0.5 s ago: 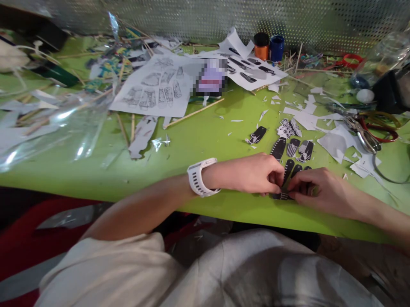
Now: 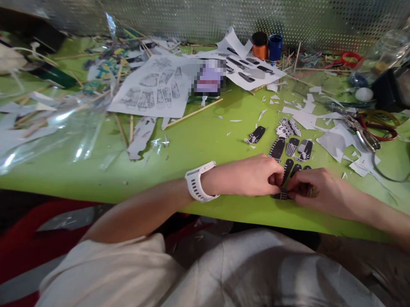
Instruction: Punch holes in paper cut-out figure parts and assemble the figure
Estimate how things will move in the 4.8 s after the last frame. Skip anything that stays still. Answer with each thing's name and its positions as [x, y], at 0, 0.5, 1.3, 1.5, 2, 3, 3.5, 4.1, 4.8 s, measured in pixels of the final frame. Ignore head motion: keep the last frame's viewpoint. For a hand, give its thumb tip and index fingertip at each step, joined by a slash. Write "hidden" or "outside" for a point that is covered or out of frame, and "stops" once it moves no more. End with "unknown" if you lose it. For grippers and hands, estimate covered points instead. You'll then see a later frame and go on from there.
black paper cut-out with white lines and grey tip: [281, 195] [282, 195] [217, 205] stops
black paper cut-out with white claw pattern: [256, 136] [256, 136] [258, 135] [258, 134] [255, 132] [308, 196] [322, 196] [343, 162] [342, 156]
left hand: [277, 190]/[275, 191] [276, 190]/[271, 188] [266, 156]/[258, 154] [257, 137]/[250, 129] [258, 138]/[260, 128] [298, 189]/[295, 187] [292, 187]/[291, 186] [237, 85]/[250, 60] [283, 142]/[287, 123]
right hand: [295, 194]/[288, 194] [295, 193]/[291, 189] [294, 185]/[293, 184] [295, 181]/[294, 179] [301, 173]/[295, 169] [308, 193]/[305, 193] [318, 185]/[314, 186] [329, 143]/[314, 145] [316, 151]/[310, 145]

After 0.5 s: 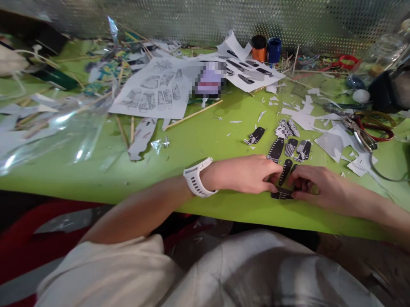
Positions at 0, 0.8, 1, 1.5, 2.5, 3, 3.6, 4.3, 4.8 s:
black paper cut-out with white lines and grey tip: [281, 194] [217, 205] stops
black paper cut-out with white claw pattern: [255, 136] [257, 135] [258, 135] [254, 133] [306, 196] [320, 195] [340, 162] [340, 156] [339, 158]
left hand: [275, 190]/[270, 189] [265, 157]/[258, 155] [257, 138]/[250, 130] [257, 139]/[259, 129] [297, 189]/[294, 187] [291, 187]/[290, 186] [236, 88]/[250, 63] [282, 143]/[286, 124] [263, 154]/[276, 125]
right hand: [294, 193]/[290, 189] [293, 185]/[292, 184] [294, 181]/[293, 180] [300, 173]/[294, 169] [307, 193]/[304, 193] [317, 184]/[313, 186] [327, 144]/[312, 146] [315, 151]/[308, 146] [311, 156]/[306, 145]

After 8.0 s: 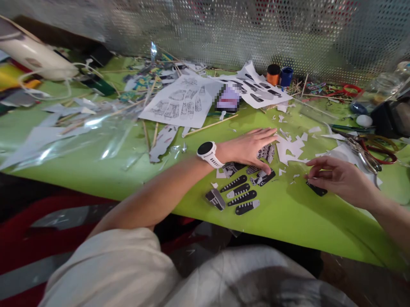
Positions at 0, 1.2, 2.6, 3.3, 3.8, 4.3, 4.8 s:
black paper cut-out with white claw pattern: [317, 186] [284, 179] [283, 181] [283, 182] [283, 182] [282, 183] [281, 185]
left hand: [275, 172]/[278, 136] [285, 177]/[279, 169] [277, 175]/[268, 165] [282, 180]/[275, 162] [278, 178]/[270, 166] [273, 180]/[270, 172] [273, 180]/[269, 172]
right hand: [308, 180]/[305, 167] [285, 167]/[290, 165] [282, 172]/[286, 168] [282, 172]/[284, 167] [283, 172]/[284, 167] [284, 178]/[284, 176] [286, 189]/[287, 187]

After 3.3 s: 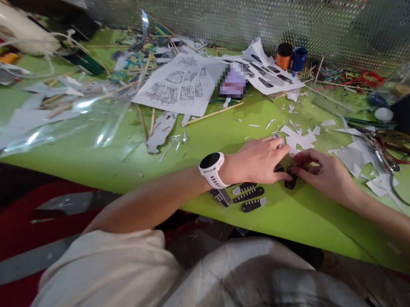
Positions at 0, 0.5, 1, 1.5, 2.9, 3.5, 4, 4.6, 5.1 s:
black paper cut-out with white claw pattern: [291, 178] [291, 178] [291, 180] [291, 183] [295, 193] [316, 219] [314, 197] [315, 198] [311, 194]
left hand: [290, 177]/[283, 156] [286, 174]/[278, 161] [281, 176]/[278, 167] [281, 176]/[277, 167] [284, 176]/[283, 168] [283, 173]/[294, 179] [287, 180]/[285, 183] [285, 179]/[286, 182] [297, 154]/[298, 156]
right hand: [292, 168]/[293, 163] [293, 168]/[293, 163] [294, 175]/[293, 173] [297, 187]/[298, 185] [308, 208]/[307, 205] [319, 209]/[318, 205] [318, 188]/[316, 184] [317, 192]/[315, 184] [314, 188]/[311, 181]

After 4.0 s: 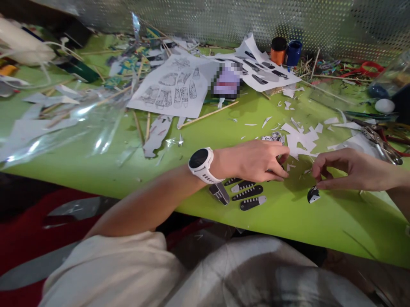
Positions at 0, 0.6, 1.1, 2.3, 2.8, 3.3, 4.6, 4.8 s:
black paper cut-out with white claw pattern: [313, 194] [314, 196] [311, 191] [310, 203] [312, 215] [312, 217] [316, 218] [316, 218]
left hand: [285, 178]/[284, 181] [284, 177]/[285, 180] [294, 151]/[295, 153] [289, 173]/[298, 180] [288, 182]/[287, 189] [291, 183]/[280, 192] [287, 184]/[288, 191] [289, 183]/[289, 191]
right hand: [317, 185]/[315, 181] [315, 190]/[314, 181] [313, 185]/[310, 179] [301, 198]/[301, 187] [299, 211]/[303, 200] [298, 211]/[306, 203] [301, 195]/[301, 197] [301, 192]/[302, 196]

